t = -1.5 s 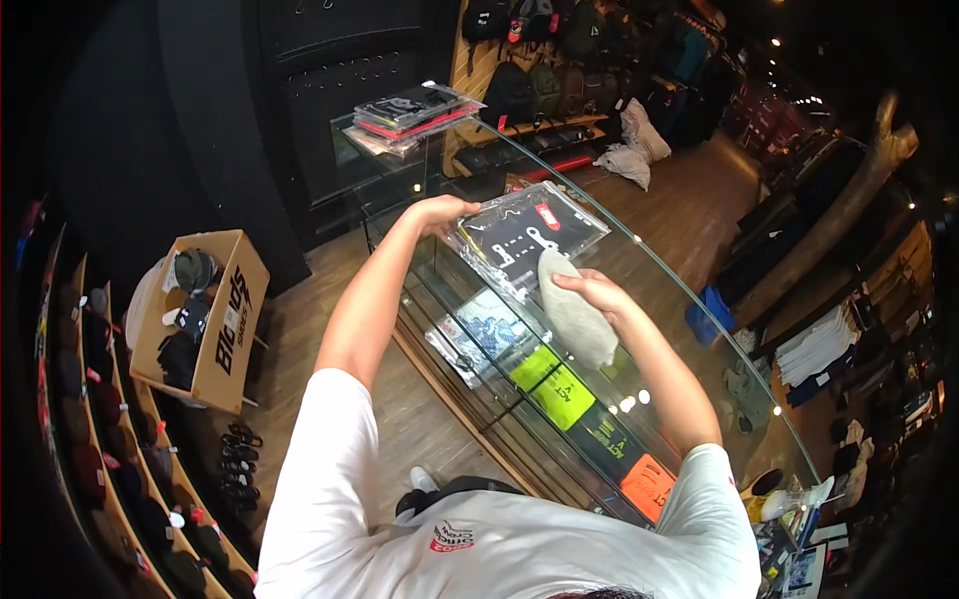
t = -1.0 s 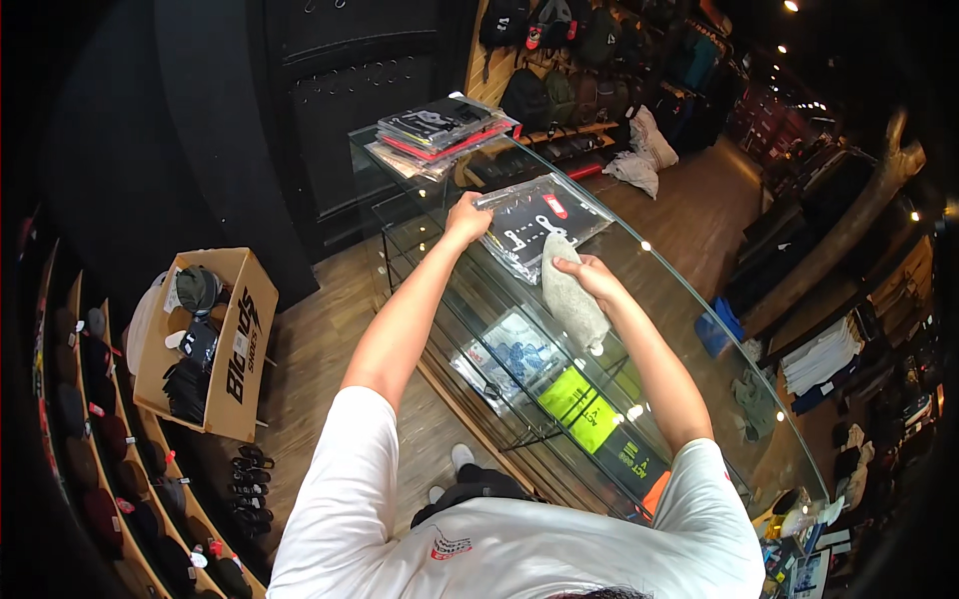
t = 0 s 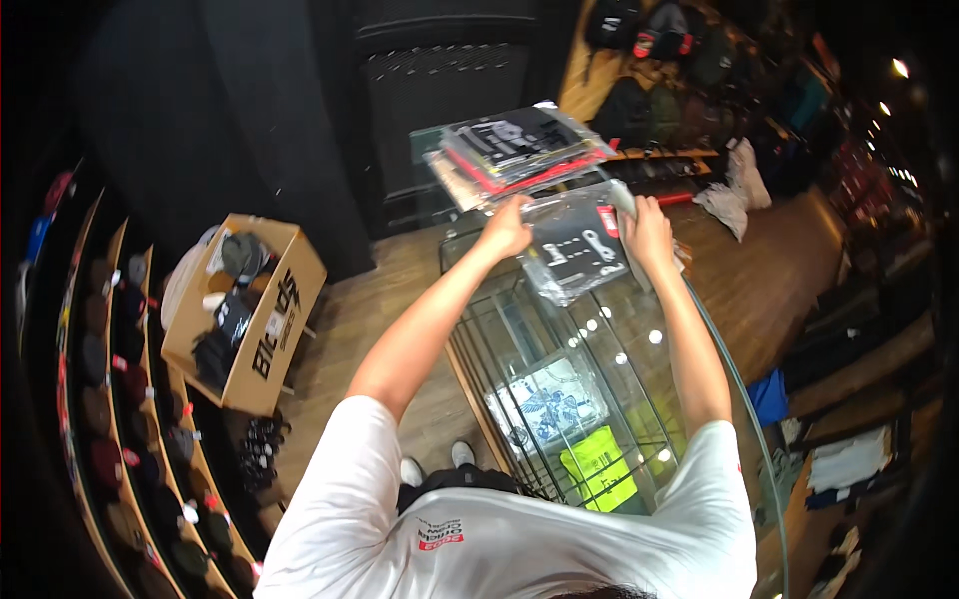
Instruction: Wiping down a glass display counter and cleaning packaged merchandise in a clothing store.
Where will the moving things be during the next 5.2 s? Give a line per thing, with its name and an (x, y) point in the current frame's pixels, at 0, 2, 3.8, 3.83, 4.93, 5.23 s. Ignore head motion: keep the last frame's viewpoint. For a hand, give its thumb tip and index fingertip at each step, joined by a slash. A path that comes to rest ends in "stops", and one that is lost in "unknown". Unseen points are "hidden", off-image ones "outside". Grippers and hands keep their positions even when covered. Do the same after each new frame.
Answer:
grey cleaning cloth: (631, 232) (671, 355) (651, 461) (650, 463) (657, 458) (659, 466)
bundle of bagged black shirts with red tag: (575, 244) (599, 238) (666, 378) (665, 378) (669, 376) (674, 383)
left hand: (530, 226)/(530, 199) (315, 502)/(315, 496) (658, 350)/(653, 324) (662, 348)/(655, 323) (668, 348)/(657, 326) (673, 350)/(670, 321)
right hand: (625, 220)/(634, 211) (639, 328)/(665, 320) (672, 420)/(696, 422) (673, 420)/(697, 422) (678, 415)/(704, 418) (680, 425)/(700, 422)

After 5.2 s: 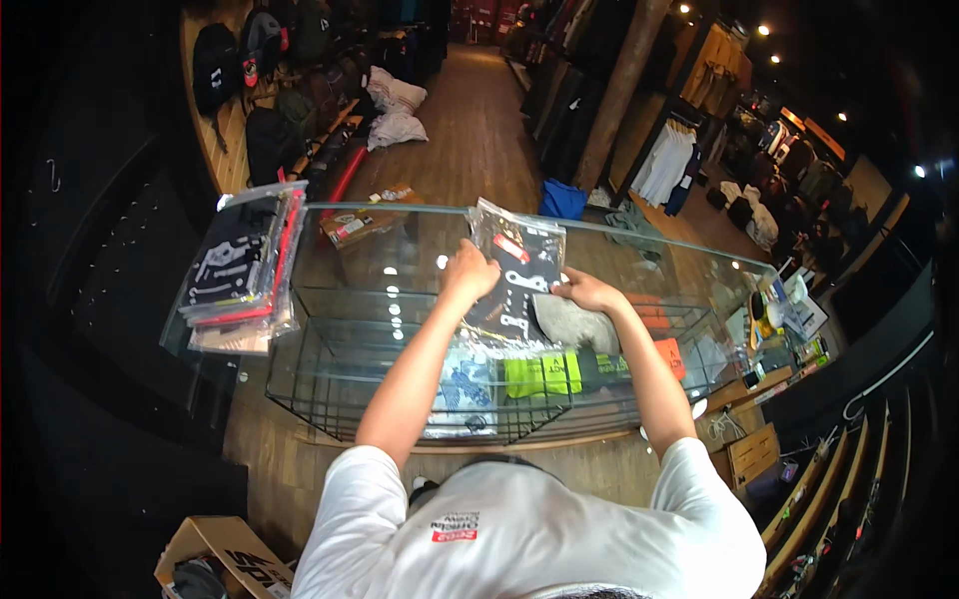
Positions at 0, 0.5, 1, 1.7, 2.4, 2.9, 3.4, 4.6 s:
grey cleaning cloth: (572, 322) (558, 312) (551, 283) (604, 300) (551, 286) (538, 308) (533, 308) (522, 303)
bundle of bagged black shirts with red tag: (512, 277) (494, 278) (486, 274) (494, 274) (501, 274) (498, 277) (490, 274) (491, 281)
left hand: (490, 263)/(464, 250) (477, 263)/(482, 245) (455, 235)/(467, 225) (467, 223)/(475, 213) (462, 240)/(470, 222) (456, 252)/(442, 220) (464, 257)/(455, 227) (422, 256)/(419, 246)
right hand: (549, 290)/(555, 272) (542, 280)/(547, 264) (534, 254)/(529, 252) (557, 235)/(549, 242) (537, 260)/(534, 257) (526, 279)/(532, 265) (526, 279)/(535, 266) (491, 270)/(501, 264)

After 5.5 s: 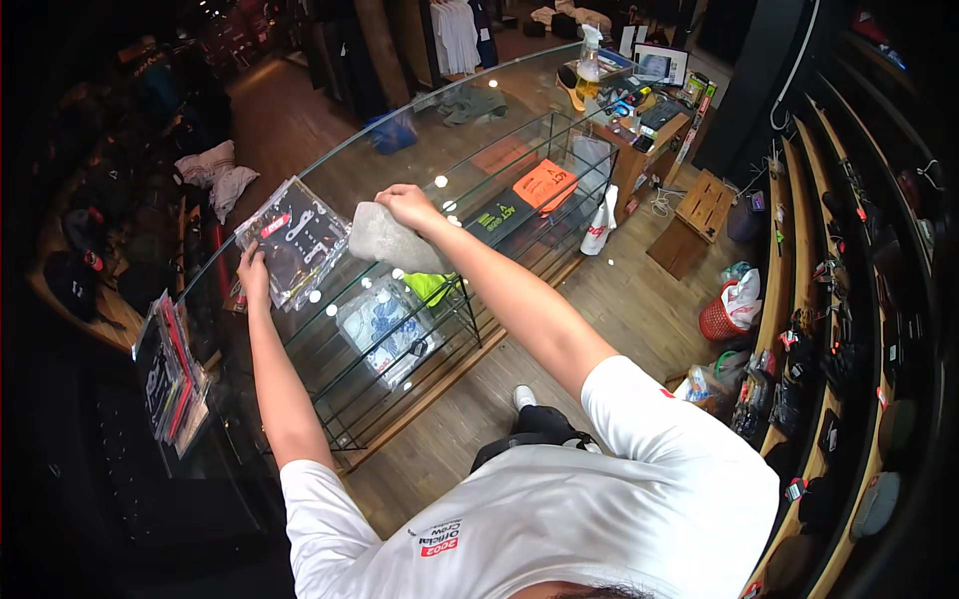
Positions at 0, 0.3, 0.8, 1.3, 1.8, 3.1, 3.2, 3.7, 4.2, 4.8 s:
grey cleaning cloth: (391, 240) (392, 210) (386, 158) (446, 138) (540, 158) (619, 71) (640, 65) (501, 89) (412, 111) (417, 171)
bundle of bagged black shirts with red tag: (295, 240) (279, 259) (256, 299) (252, 309) (284, 255) stops
wooden brush with black bristles: (571, 87) (571, 87) (571, 87) (571, 87) (571, 87) (492, 105) (487, 107) (477, 107) (494, 88) (508, 88)
left hand: (249, 262)/(246, 252) (233, 278)/(233, 271) (222, 298)/(223, 294) (231, 304)/(222, 292) (432, 148)/(406, 129) (506, 138)/(496, 129) (507, 143)/(493, 129) (513, 162)/(511, 140) (543, 126)/(534, 113) (565, 283)/(549, 273)
right hand: (365, 203)/(365, 208) (370, 170)/(369, 177) (398, 193)/(383, 168) (464, 165)/(444, 145) (579, 178)/(553, 165) (630, 80)/(625, 70) (647, 78)/(646, 69) (516, 93)/(512, 78) (440, 108)/(414, 99) (450, 187)/(428, 175)

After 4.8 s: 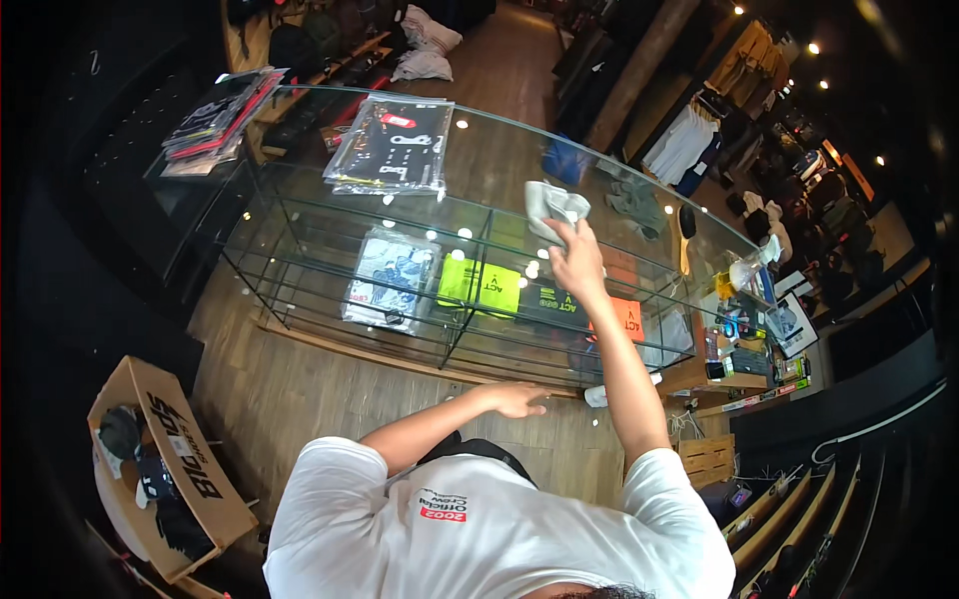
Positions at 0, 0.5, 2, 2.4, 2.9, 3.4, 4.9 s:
grey cleaning cloth: (553, 210) (502, 167) (570, 198) (685, 208) (506, 202) (522, 175) (506, 226)
bagged black shirt with white print and black strip: (214, 109) (214, 109) (321, 15) (544, 202) (550, 191) (540, 213) (553, 199)
left hand: (546, 412)/(547, 391) (423, 369)/(424, 356) (286, 25)/(281, 16) (504, 197)/(519, 174) (510, 240)/(480, 211) (512, 241)/(482, 181) (516, 258)/(473, 181)
right hand: (560, 249)/(557, 221) (497, 195)/(512, 178) (573, 212)/(593, 198) (671, 226)/(686, 221) (518, 227)/(521, 185) (532, 192)/(526, 165) (512, 235)/(517, 208)

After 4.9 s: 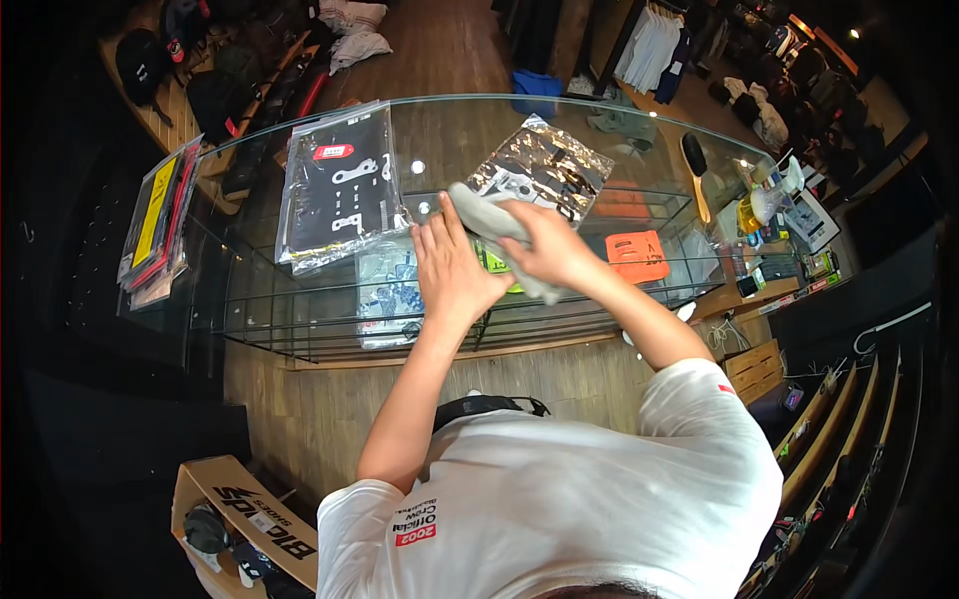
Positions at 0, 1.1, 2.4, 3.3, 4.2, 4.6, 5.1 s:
grey cleaning cloth: (494, 232) (706, 131) (602, 146) (450, 158) (595, 140) (701, 151) (486, 204)
bagged black shirt with white print and black strip: (539, 183) (549, 139) (556, 188) (518, 182) (526, 178) (582, 169) (559, 195)
left hand: (517, 265)/(439, 196) (458, 146)/(423, 115) unknown
right hand: (504, 240)/(500, 206) (708, 139)/(723, 129) (614, 153)/(610, 128) (482, 166)/(459, 144) (600, 154)/(600, 128) (709, 161)/(716, 153) (515, 203)/(509, 171)

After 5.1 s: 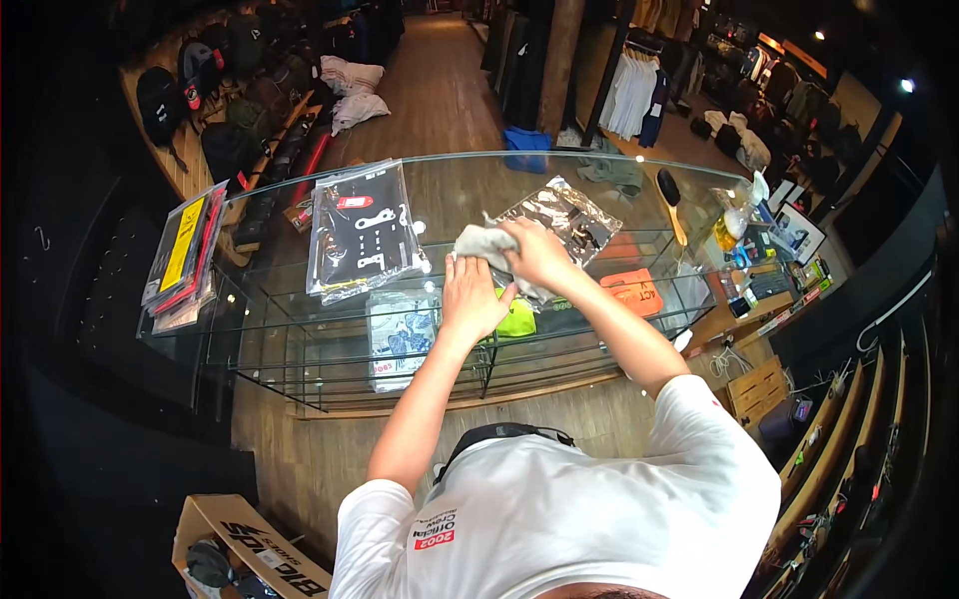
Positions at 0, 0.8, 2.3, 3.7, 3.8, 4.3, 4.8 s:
grey cleaning cloth: (487, 247) (580, 199) (639, 224) (566, 234) stops
bundle of bagged black shirts with red tag: (364, 229) (364, 229) (364, 229) (369, 231) (367, 230) (404, 208) (414, 173)
bagged black shirt with white print and black strip: (550, 235) (535, 236) (468, 131) (373, 220) (371, 219) (405, 197) (413, 166)
left hand: (514, 286)/(472, 248) (523, 289)/(468, 238) (364, 163)/(351, 158) (339, 230)/(308, 237) (345, 223)/(320, 233) (373, 213)/(356, 188) (382, 194)/(370, 176)
right hand: (512, 246)/(505, 218) (585, 208)/(582, 189) (626, 232)/(634, 211) (406, 218)/(426, 200) (399, 213)/(418, 196) (429, 204)/(434, 182) (449, 173)/(458, 150)

